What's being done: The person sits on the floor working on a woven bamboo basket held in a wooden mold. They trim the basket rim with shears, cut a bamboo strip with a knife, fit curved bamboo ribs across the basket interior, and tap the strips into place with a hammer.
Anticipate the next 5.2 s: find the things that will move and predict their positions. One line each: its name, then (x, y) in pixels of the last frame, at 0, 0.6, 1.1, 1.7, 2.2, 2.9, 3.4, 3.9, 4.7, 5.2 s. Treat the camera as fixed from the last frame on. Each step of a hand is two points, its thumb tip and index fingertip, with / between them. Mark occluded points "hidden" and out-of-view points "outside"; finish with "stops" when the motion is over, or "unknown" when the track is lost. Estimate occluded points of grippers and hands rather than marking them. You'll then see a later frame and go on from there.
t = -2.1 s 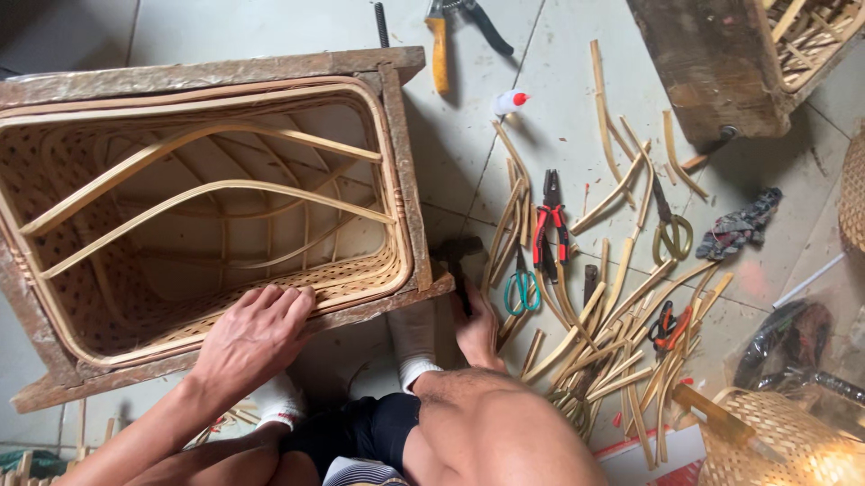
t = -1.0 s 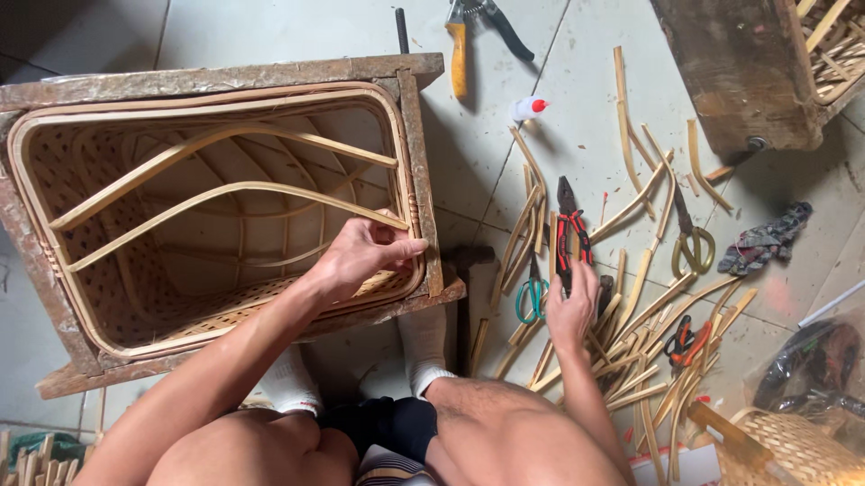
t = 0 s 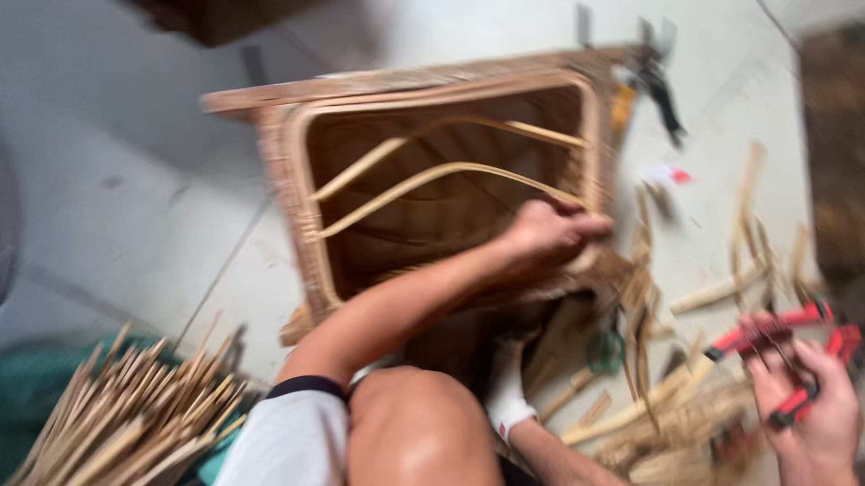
woven basket in wooden mold: (443, 196) (395, 191) (395, 192) (388, 194) (421, 197) (456, 169) (456, 162) (435, 187) (410, 207) (410, 206)
red and black pliers: (804, 344) (536, 349) (544, 311) (552, 308) (746, 319) (645, 269) (445, 322) (662, 288) (597, 319) (589, 331)
left hand: (609, 222)/(594, 227) (594, 245)/(579, 245) (588, 251)/(572, 253) (586, 254)/(572, 253) (462, 319)/(490, 272) (306, 263)/(286, 231) (309, 260)/(300, 237) (322, 188)/(275, 152) (411, 112)/(393, 74) (404, 106)/(382, 71)
right hand: (793, 342)/(767, 328) (534, 365)/(515, 323) (556, 313)/(533, 285) (553, 312)/(540, 298) (715, 367)/(718, 327) (623, 295)/(628, 283) (465, 346)/(473, 332) (635, 312)/(642, 312) (583, 337)/(595, 324) (760, 202)/(770, 196)

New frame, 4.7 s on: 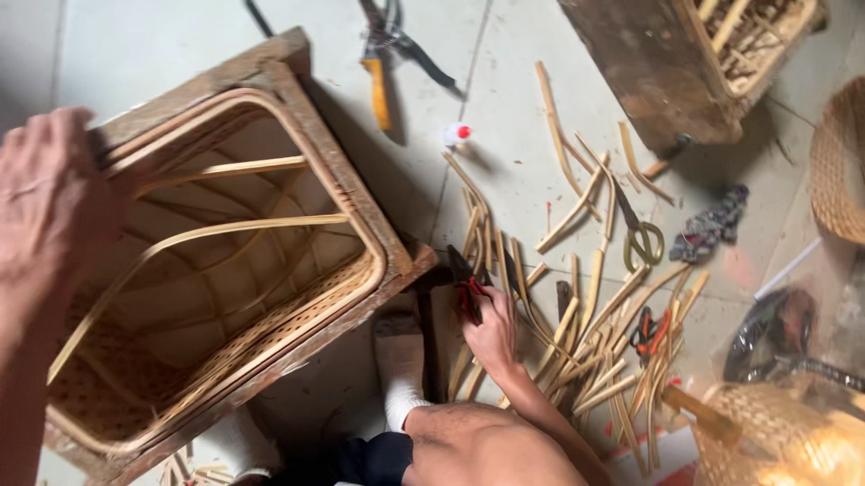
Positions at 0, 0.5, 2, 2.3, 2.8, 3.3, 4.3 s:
woven basket in wooden mold: (203, 270) (203, 268) (145, 304) stops
red and black pliers: (468, 286) (461, 303) stops
long bent bamboo strip: (556, 132) (551, 119) (340, 216) (318, 220) (317, 232) (322, 256) (208, 274)
curved bamboo strip: (578, 158) (578, 158) (578, 158) (578, 158) (578, 158) (578, 158) (451, 218)
left hand: (145, 173)/(84, 144) (136, 169)/(73, 146) (321, 363)/(325, 325) (334, 373)/(329, 313) (258, 159)/(276, 119) (245, 177)/(267, 141) (276, 386)/(278, 351)
right hand: (465, 307)/(471, 290) (556, 117)/(566, 106) (337, 166)/(332, 131) (317, 173)/(311, 135) (306, 186)/(298, 154) (284, 198)/(274, 164) (464, 146)/(445, 111)

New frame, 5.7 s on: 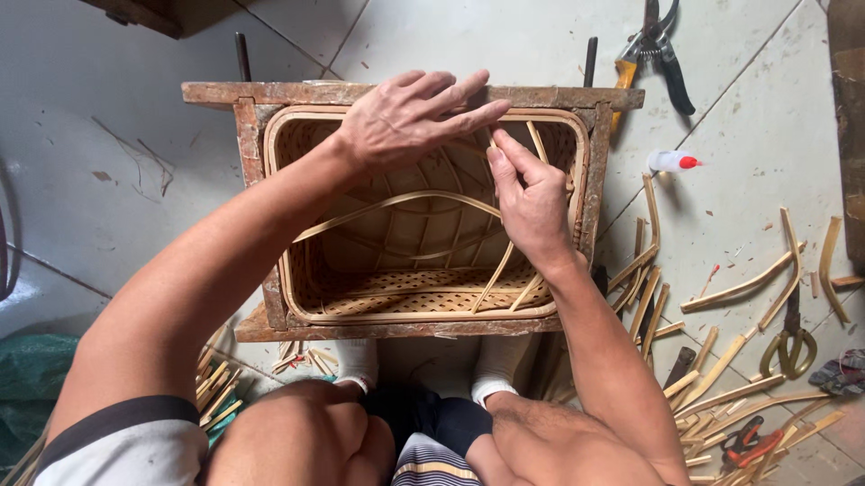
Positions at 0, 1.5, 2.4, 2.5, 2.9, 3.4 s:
slightly curved bamboo strip: (746, 286) (754, 252) (504, 168) (498, 169) (663, 291) (659, 271)
short bent bamboo strip: (795, 270) (795, 270) (795, 270) (795, 270) (795, 270) (728, 238)
left hand: (453, 116)/(506, 98) (392, 332)/(390, 297) (417, 330)/(417, 295) (412, 335)/(416, 293) (384, 252)/(392, 206) (433, 142)/(423, 52)
right hand: (492, 152)/(495, 127) (754, 250)/(740, 241) (495, 140)/(505, 98) (494, 148)/(506, 107) (685, 244)/(699, 219) (731, 225)/(744, 217)

